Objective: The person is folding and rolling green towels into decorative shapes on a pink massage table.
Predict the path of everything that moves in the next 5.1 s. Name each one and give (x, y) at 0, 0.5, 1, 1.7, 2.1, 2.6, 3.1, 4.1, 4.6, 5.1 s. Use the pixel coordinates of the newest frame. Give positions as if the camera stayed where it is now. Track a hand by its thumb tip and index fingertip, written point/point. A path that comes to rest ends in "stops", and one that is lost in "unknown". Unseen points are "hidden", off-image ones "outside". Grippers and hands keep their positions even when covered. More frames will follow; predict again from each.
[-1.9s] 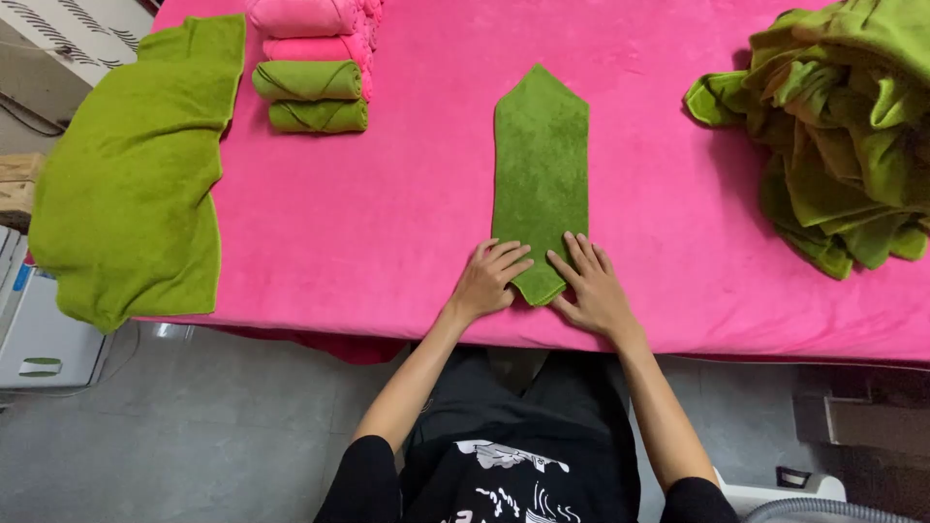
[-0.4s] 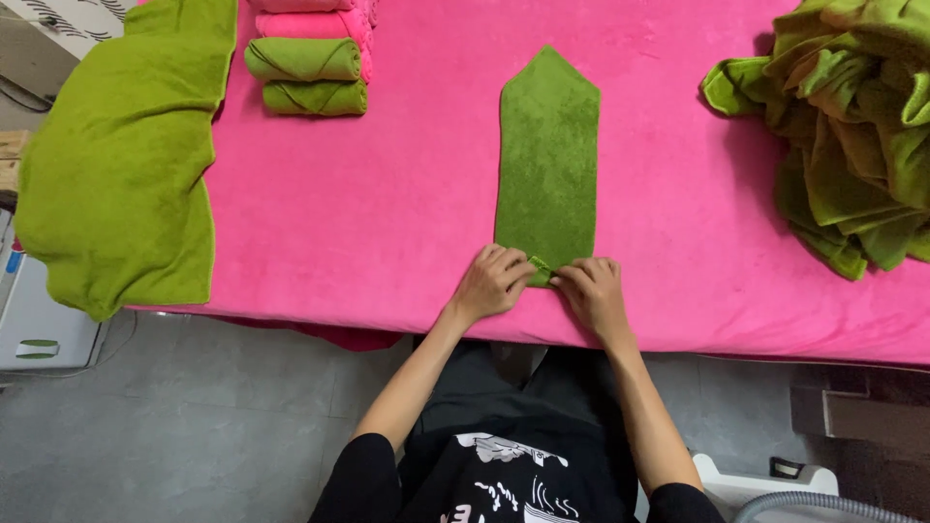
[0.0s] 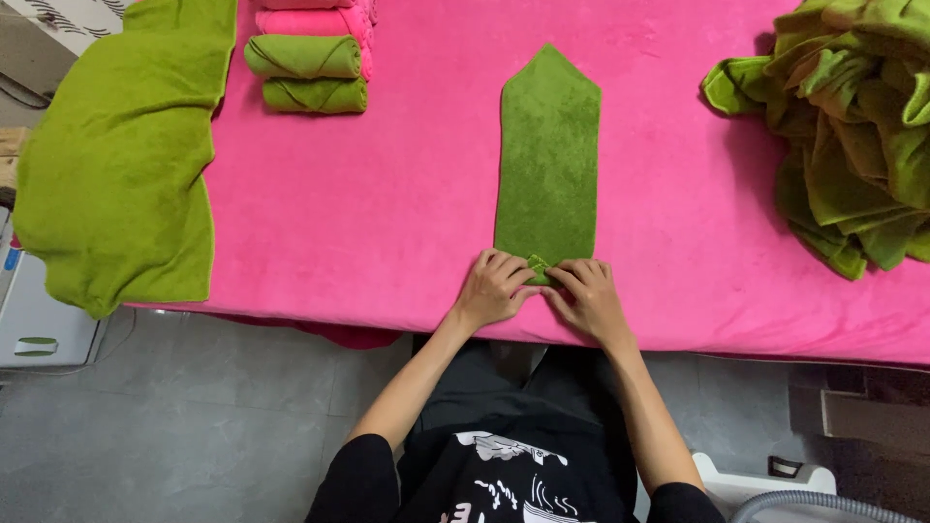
left hand: (541, 289)/(534, 275) (531, 265)/(530, 268) (523, 269)/(536, 268) (533, 265)/(537, 263) (531, 253)/(535, 255) (537, 247)/(535, 239) (533, 257)/(537, 258) (529, 242)/(536, 241) (533, 232)/(535, 232) (525, 240)/(533, 241)
right hand: (548, 288)/(547, 271) (549, 273)/(557, 268) (561, 273)/(552, 270) (556, 267)/(554, 260) (556, 254)/(558, 252) (559, 259)/(549, 255) (558, 261)/(550, 250) (559, 243)/(555, 241) (558, 239)/(550, 236) (550, 255)/(542, 240)

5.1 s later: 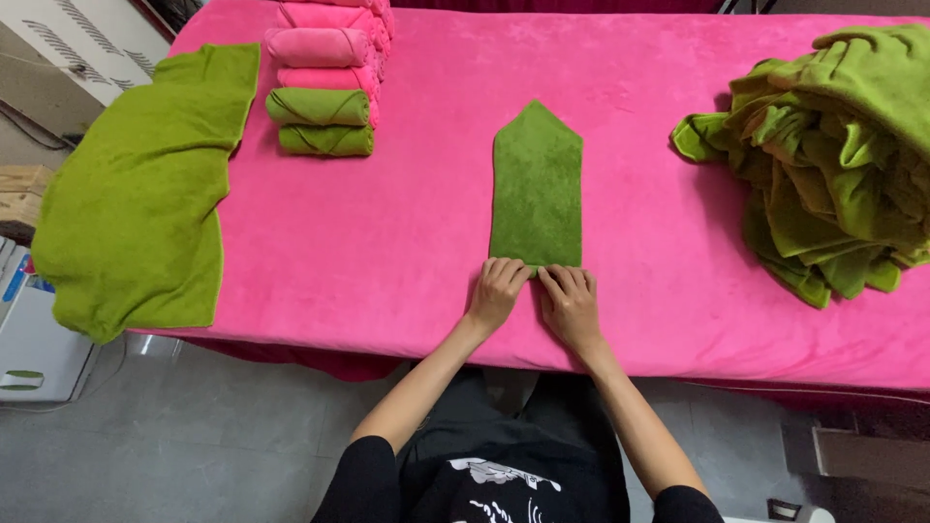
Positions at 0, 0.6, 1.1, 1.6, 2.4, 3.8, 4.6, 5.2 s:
left hand: (522, 271)/(530, 272) (528, 262)/(531, 256) (525, 247)/(529, 248) (527, 247)/(529, 250) (525, 253)/(531, 241) (528, 235)/(531, 236) stops
right hand: (546, 285)/(538, 271) (554, 265)/(544, 254) (551, 253)/(548, 249) (551, 258)/(545, 247) (554, 254)/(546, 243) (559, 238)/(548, 232) (552, 249)/(548, 236) (558, 239)/(547, 231)

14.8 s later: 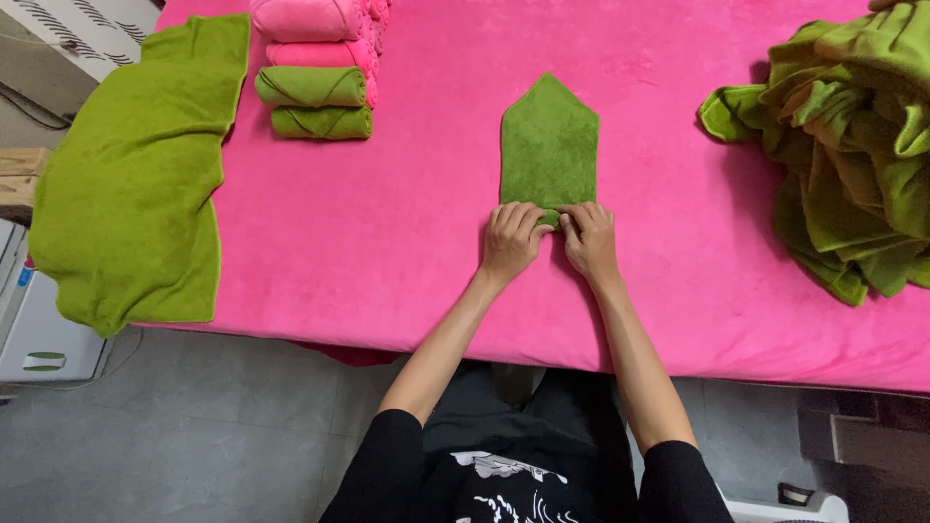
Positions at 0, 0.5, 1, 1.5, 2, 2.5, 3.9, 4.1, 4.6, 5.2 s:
left hand: (555, 224)/(544, 212) (555, 224)/(544, 213) (553, 223)/(543, 213) (554, 223)/(543, 212) (553, 221)/(545, 210) (550, 208)/(545, 206) (549, 219)/(547, 197) (547, 218)/(546, 199) (542, 212)/(545, 196) (544, 189)/(544, 192)

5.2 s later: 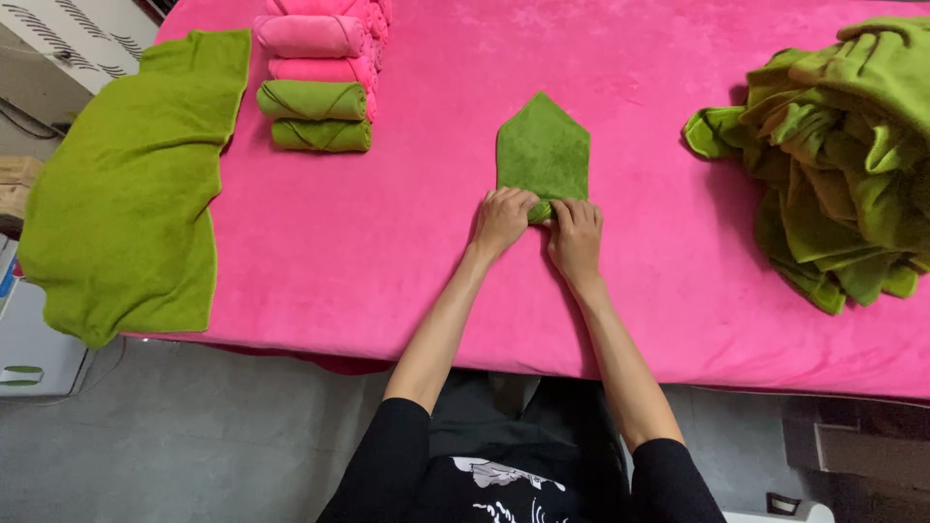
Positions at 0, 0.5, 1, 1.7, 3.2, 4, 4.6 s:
folded green towel: (542, 164) (542, 164) (541, 164) (543, 164) (543, 153) (541, 147) (537, 144)
left hand: (538, 198)/(538, 202) (527, 197)/(534, 193) (506, 206)/(503, 191) (539, 228)/(531, 196) (530, 194)/(525, 172) (525, 161)/(519, 164) (518, 157)/(514, 153)
right hand: (547, 216)/(552, 201) (550, 203)/(552, 197) (551, 208)/(551, 197) (554, 210)/(554, 198) (549, 170)/(560, 183) (541, 176)/(549, 158) (532, 174)/(543, 151)

